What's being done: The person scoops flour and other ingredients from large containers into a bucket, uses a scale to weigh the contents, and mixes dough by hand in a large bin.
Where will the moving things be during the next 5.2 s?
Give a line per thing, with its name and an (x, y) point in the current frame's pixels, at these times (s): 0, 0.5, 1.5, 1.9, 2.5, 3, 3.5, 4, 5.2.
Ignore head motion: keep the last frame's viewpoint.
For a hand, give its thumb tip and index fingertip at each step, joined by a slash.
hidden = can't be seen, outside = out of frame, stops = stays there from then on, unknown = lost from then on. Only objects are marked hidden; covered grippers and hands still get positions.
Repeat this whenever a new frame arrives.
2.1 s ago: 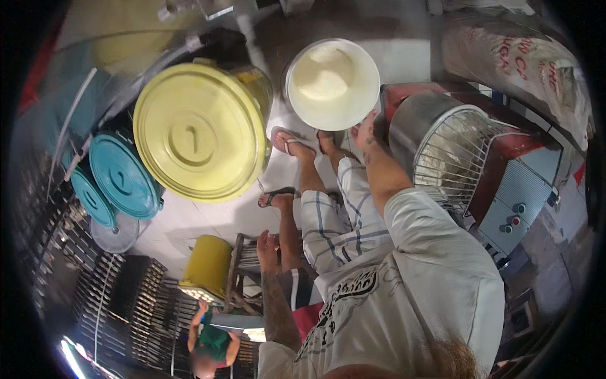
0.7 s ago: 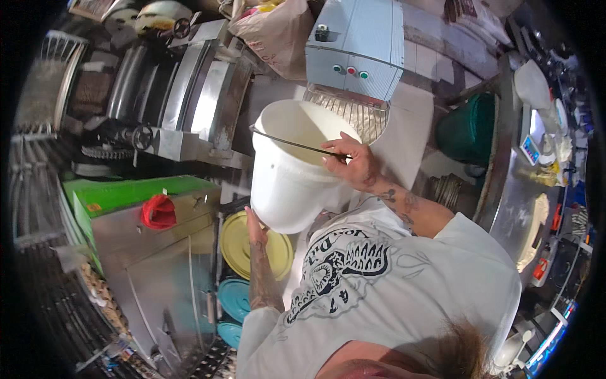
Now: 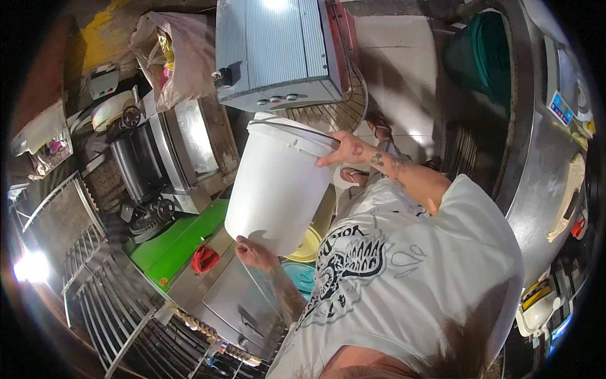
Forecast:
white plastic bucket with wire handle: (279, 185) (273, 183) (275, 183) (275, 189) (282, 200) (260, 273) (266, 339) (277, 366) (282, 342)
teal bin lid: (300, 278) (300, 278) (300, 278) (300, 278) (300, 278) (300, 278) (300, 278) (300, 278) (305, 248)
left hand: (238, 237)/(251, 244) (205, 282)/(206, 263) (225, 277)/(237, 256) (230, 276)/(240, 257) (270, 257)/(276, 240) (306, 273)/(306, 262) (313, 301)/(310, 296) (309, 335)/(308, 331) (362, 306)/(364, 301)
right hand: (321, 165)/(321, 146) (325, 170)/(317, 153) (328, 164)/(322, 150) (326, 167)/(321, 151) (307, 184)/(307, 165) (245, 314)/(246, 310) (243, 370)/(232, 369) outside (317, 241)/(319, 238)

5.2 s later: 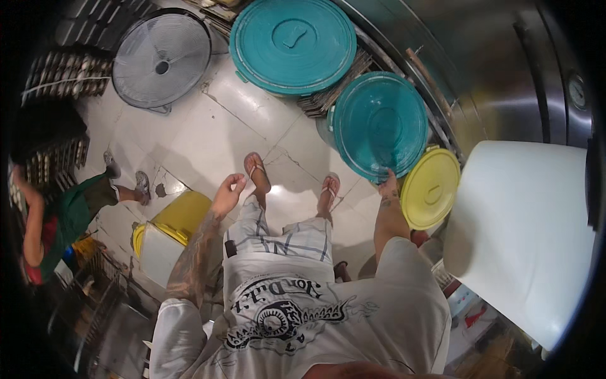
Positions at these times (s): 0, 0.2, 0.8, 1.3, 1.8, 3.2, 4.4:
teal bin lid: (380, 126) (382, 121) (308, 57) stops
scoop cut from a translucent plastic jug: hidden hidden (361, 112) (357, 112) (365, 130) (348, 136) (360, 117)
left hand: (244, 180)/(243, 178) (270, 158)/(267, 155) (236, 110)/(240, 111) (341, 111)/(326, 100) (344, 113)/(330, 100) (340, 114)/(329, 101) (344, 115)/(337, 97)
right hand: (388, 169)/(383, 166) (400, 173)/(398, 168) (328, 130)/(329, 122) (335, 105)/(340, 102) (365, 131)/(372, 136) (361, 132)/(354, 138) (368, 129)/(366, 129)

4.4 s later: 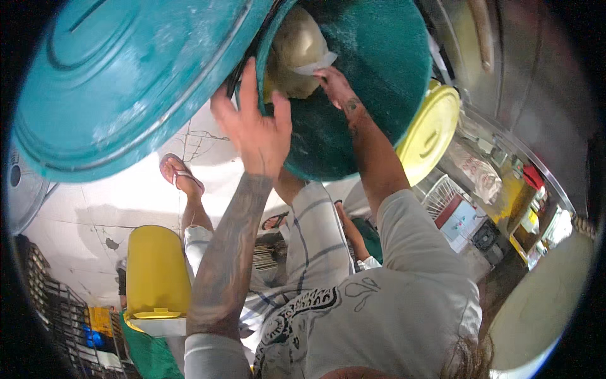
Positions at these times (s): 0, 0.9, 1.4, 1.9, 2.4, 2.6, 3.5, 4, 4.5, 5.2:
scoop cut from a translucent plastic jug: (303, 52) (417, 205) (491, 296) hidden hidden hidden (373, 133) (304, 61) (279, 40) (320, 76)
right hand: (321, 68)/(317, 67) (418, 219)/(416, 209) (478, 307)/(479, 305) unknown

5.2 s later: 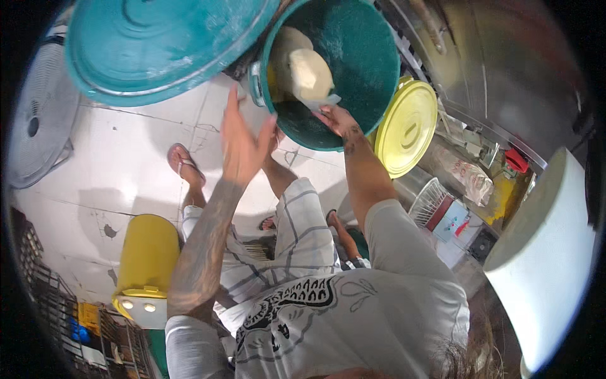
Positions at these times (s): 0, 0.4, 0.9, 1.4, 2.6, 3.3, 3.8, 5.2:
scoop cut from a translucent plastic jug: (311, 78) (347, 95) (429, 199) (547, 319) (557, 275) (301, 79) (284, 82) (395, 173)
left hand: (269, 121)/(232, 90) (154, 272)/(133, 254) unknown
right hand: (322, 105)/(320, 98) (352, 140)/(352, 130) (441, 234)/(439, 230) (540, 335)/(544, 322) (544, 300)/(553, 282) (296, 103)/(305, 102) (285, 75)/(288, 78) (418, 209)/(414, 200)

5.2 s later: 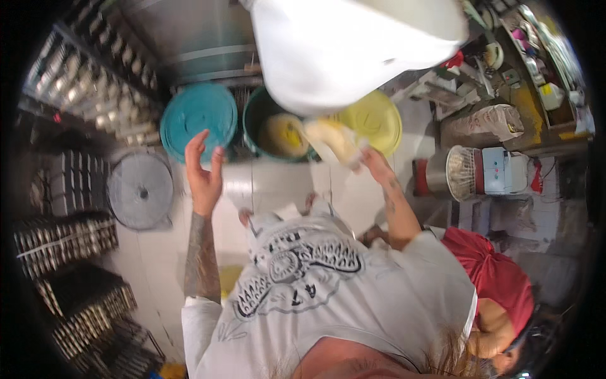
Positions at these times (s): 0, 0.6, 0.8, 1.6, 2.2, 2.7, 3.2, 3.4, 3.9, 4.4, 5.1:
white plastic bucket with wire handle: (350, 47) (350, 47) (350, 47) (350, 47) (350, 47) (350, 47) (350, 47) (350, 47) (350, 47) (350, 47) (318, 3)
teal bin lid: (199, 121) (199, 121) (199, 121) (199, 121) (199, 121) (199, 121) (199, 121) (193, 125) (222, 129) (289, 143) (289, 143)
scoop cut from a translucent plastic jug: (334, 142) (486, 14) outside outside outside outside (504, 160) (386, 169) (266, 130) hidden hidden
left hand: (218, 153)/(206, 135) (310, 71)/outside (301, 60)/outside (345, 62)/outside (310, 57)/outside (208, 144)/(202, 138) (226, 163)/(227, 169) (208, 166)/(211, 174) (243, 154)/(236, 168) (284, 173)/(274, 170) (323, 133)/(302, 110)

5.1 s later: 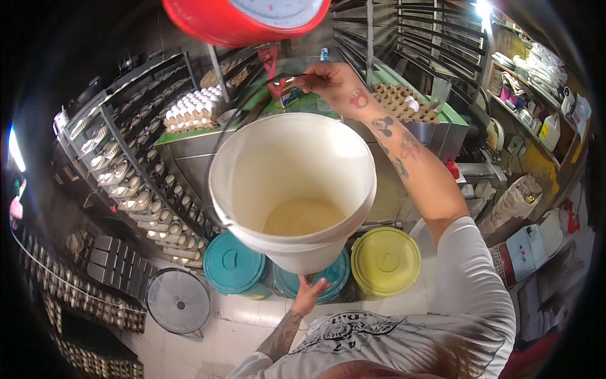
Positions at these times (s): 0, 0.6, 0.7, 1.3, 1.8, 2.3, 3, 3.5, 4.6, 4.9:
white plastic bucket with wire handle: (294, 189) (458, 234) (473, 241) (534, 243) (560, 264) (570, 265) hidden hidden hidden hidden
left hand: (324, 278)/(310, 260) (392, 271)/(388, 265) (409, 257)/(407, 255) (509, 203)/(503, 197) (541, 206)/(539, 205) (562, 195)/(561, 197) unknown
right hand: (303, 80)/(301, 86) (508, 241)/(504, 241) (518, 243)/(515, 244) (561, 258)/(556, 265) (570, 286)/(568, 290) (570, 282)/(569, 287) unknown

